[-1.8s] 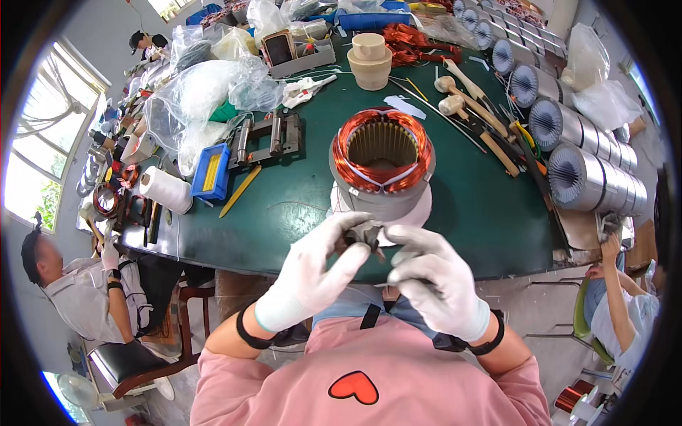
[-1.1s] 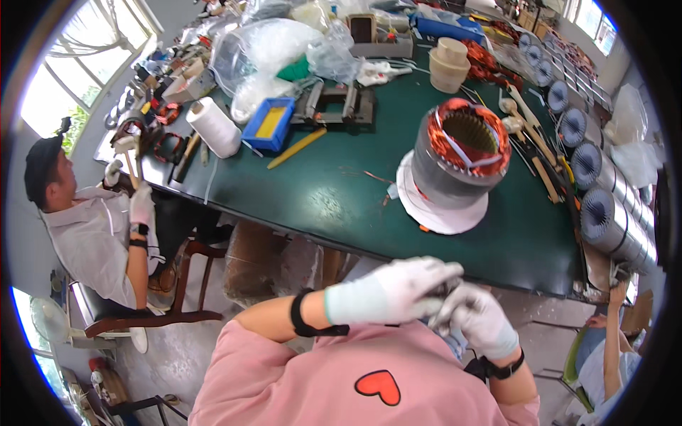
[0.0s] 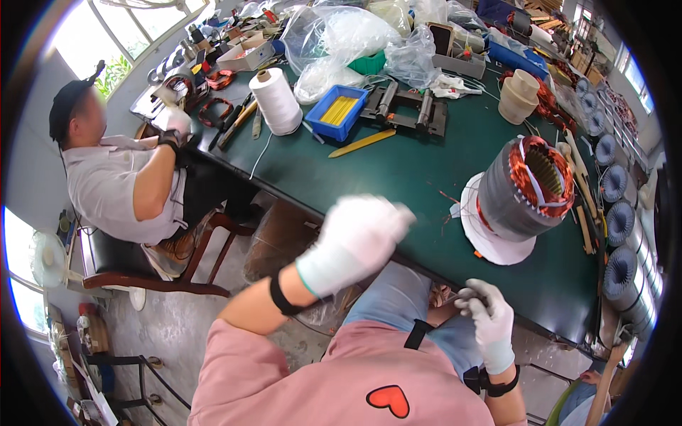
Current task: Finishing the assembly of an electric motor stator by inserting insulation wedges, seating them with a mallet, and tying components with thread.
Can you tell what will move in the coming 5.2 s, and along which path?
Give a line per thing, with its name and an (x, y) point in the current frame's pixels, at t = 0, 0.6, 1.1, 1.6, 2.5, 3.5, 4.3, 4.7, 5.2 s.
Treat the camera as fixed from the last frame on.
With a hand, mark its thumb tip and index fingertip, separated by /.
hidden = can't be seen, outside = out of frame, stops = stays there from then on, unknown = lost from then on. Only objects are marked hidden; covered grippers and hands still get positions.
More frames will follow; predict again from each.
white thread spool: (276, 101) (265, 86) (273, 108) (328, 292) (323, 116) (308, 108) stops
metal lacing needle: hidden hidden hidden hidden hidden hidden hidden (509, 307) (499, 321)
length of white thread: (261, 155) (261, 155) (261, 155) (338, 189) (443, 265) (449, 323) (464, 347) (472, 322) (466, 337)
left hand: (391, 225)/(396, 215) (305, 86)/(300, 84) (264, 85)/(263, 83) (247, 203)/(256, 208) (334, 90)/(337, 84) (363, 279)/(364, 276) (429, 356)/(430, 353) (502, 319)/(497, 311) (487, 330)/(496, 319)
right hand: (473, 301)/(469, 284) (507, 299)/(503, 284) (489, 296)/(484, 284) (414, 257)/(355, 261) (568, 365)/(563, 358) (589, 344)/(584, 343) (558, 318)/(540, 317) (498, 332)/(494, 320) (509, 325)/(509, 320)

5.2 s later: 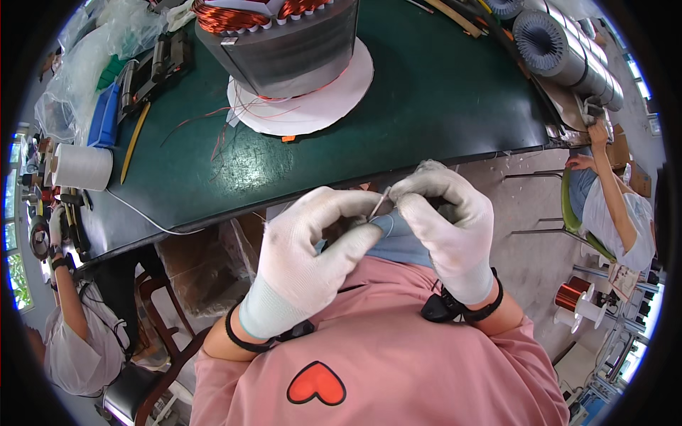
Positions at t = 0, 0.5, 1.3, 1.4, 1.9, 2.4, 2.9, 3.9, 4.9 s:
white thread spool: (82, 167) (82, 167) (82, 167) (82, 167) (82, 167) (82, 167) (80, 168) (100, 164) (81, 169)
metal lacing needle: (379, 203) (391, 217) hidden hidden hidden hidden hidden hidden hidden
length of white thread: (390, 222) (398, 211) (350, 207) (343, 207) (313, 205) (220, 174) (291, 223) (301, 238) (516, 133)
left hand: (368, 228)/(373, 203) (372, 241)/(381, 211) (359, 230)/(374, 218) (345, 225)/(350, 217) (420, 289)/(422, 267) (83, 206)/(90, 214) (62, 175)/(60, 162) (80, 147)/(63, 153) (155, 259)/(154, 249)
right hand: (399, 201)/(392, 194) (396, 212)/(394, 198) (379, 225)/(379, 211) (379, 225)/(375, 212) (460, 158)/(456, 112) (574, 173)/(561, 152) (533, 198)/(519, 190) (507, 178)/(492, 177) outside

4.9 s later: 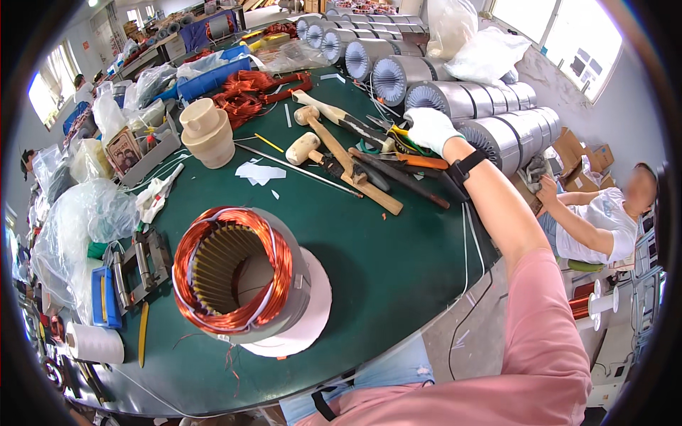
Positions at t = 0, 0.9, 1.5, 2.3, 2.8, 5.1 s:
yellow and green scissors: (399, 132) (401, 139) (385, 360) outside (404, 226) (419, 166)
length of white thread: (467, 250) (462, 247) (245, 397) (192, 423) (358, 383) (426, 304)
left hand: outside/(187, 419) outside/(206, 418) (227, 406)/(220, 400) outside outside (302, 337)/(309, 317)
right hand: (410, 122)/(408, 119) (411, 144)/(406, 130) outside/(333, 380) outside (401, 274)/(399, 219) (580, 337)/(580, 327)

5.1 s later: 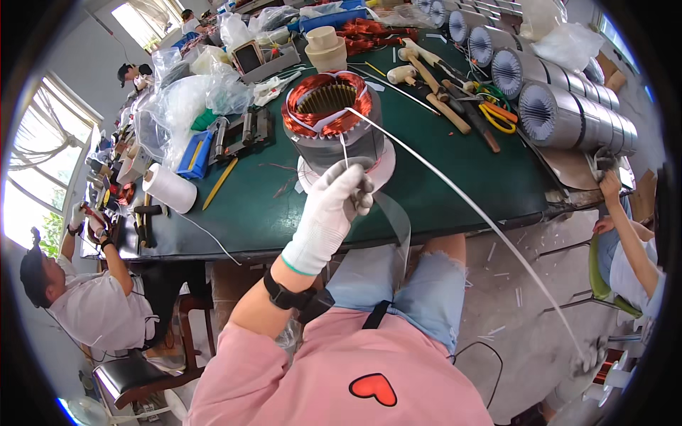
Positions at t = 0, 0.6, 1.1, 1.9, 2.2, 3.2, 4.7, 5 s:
length of white thread: (469, 202) (422, 200) (357, 165) (352, 167) (359, 165) (376, 161) (354, 178) (355, 159)
left hand: (358, 171)/(370, 168) (327, 174)/(342, 171) (336, 245)/(341, 237) (327, 188)/(331, 185) (343, 216)/(345, 203) (352, 212)/(366, 179) (341, 191)/(355, 198) (369, 254)/(381, 242)
right hand: (600, 358)/(605, 343) (541, 290)/(534, 275) (361, 217)/(349, 209) (352, 223)/(348, 222) (363, 216)/(359, 216) (402, 195)/(390, 211) (394, 278)/(380, 259) (373, 158)/(353, 170)

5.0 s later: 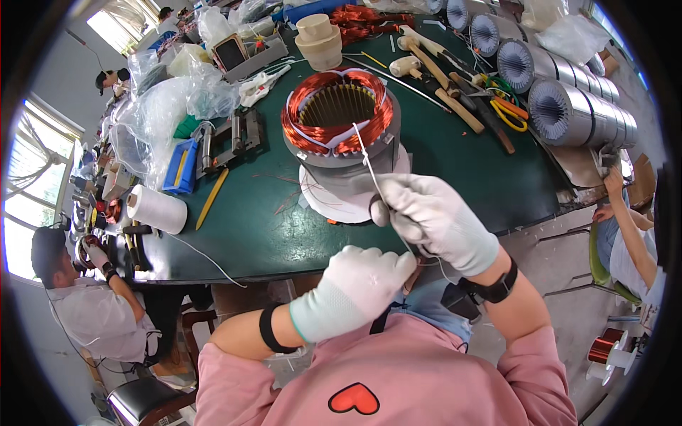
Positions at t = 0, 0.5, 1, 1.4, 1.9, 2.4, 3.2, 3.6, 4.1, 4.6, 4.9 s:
metal lacing needle: hidden hidden (369, 130) (419, 206) (419, 172) (417, 186) (431, 164) (461, 143) (540, 235) (393, 187) (373, 169)
length of white thread: (372, 176) (377, 158) (392, 188) (365, 162) (363, 142) (361, 139) (368, 169) (365, 166) (450, 204) (367, 174) (355, 161)
stator with copper windings: (341, 126) (341, 123) (339, 122) (339, 121) (340, 117) (340, 115) (341, 117) (339, 122) (350, 121) (352, 128) (355, 127)
left hand: (390, 278)/(403, 265) (326, 149)/(330, 130) (345, 165)/(352, 150) (340, 166)/(345, 137) (350, 157)/(361, 123) (355, 153)/(355, 125) (356, 147)/(352, 122) (348, 151)/(347, 135) (344, 155)/(348, 126) (341, 146)/(344, 123) (340, 106)/(349, 98)
right hand: (397, 179)/(371, 190) (404, 184)/(395, 171) (364, 143)/(358, 124) (383, 208)/(367, 219) (385, 161)/(358, 180) (375, 175)/(352, 198) (412, 161)/(400, 194) (424, 146)/(413, 182) (539, 248)/(530, 235) (398, 214)/(380, 216) (374, 173)/(351, 189)

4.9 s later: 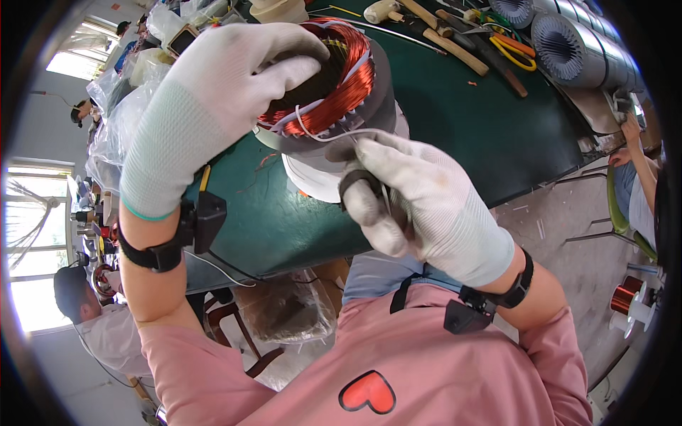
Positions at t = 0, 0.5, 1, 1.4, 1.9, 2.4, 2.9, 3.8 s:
metal lacing needle: (356, 144) (370, 115) (389, 78) (408, 41) (385, 87) (369, 120) (357, 144) hidden
length of white thread: (330, 137) (470, 179) (348, 135) (311, 151) (384, 187) (374, 194) (337, 134) (379, 178)
stator with copper windings: (325, 91) (338, 108) (320, 90) (304, 70) (325, 101) (333, 99) (329, 89) (329, 89)
left hand: (296, 69)/(310, 56) (327, 115)/(345, 105) (383, 206)/(389, 182) (321, 142)/(319, 112) (305, 108)/(294, 102) (316, 135)/(303, 118) (309, 84)/(307, 76) (455, 296)/(484, 276)
right hand: (357, 151)/(333, 174) (543, 253)/(537, 217) (563, 206)/(548, 193) (387, 141)/(355, 193) (622, 244)/(618, 232) (460, 280)/(442, 271) (369, 156)/(344, 176) (606, 226)/(601, 215)

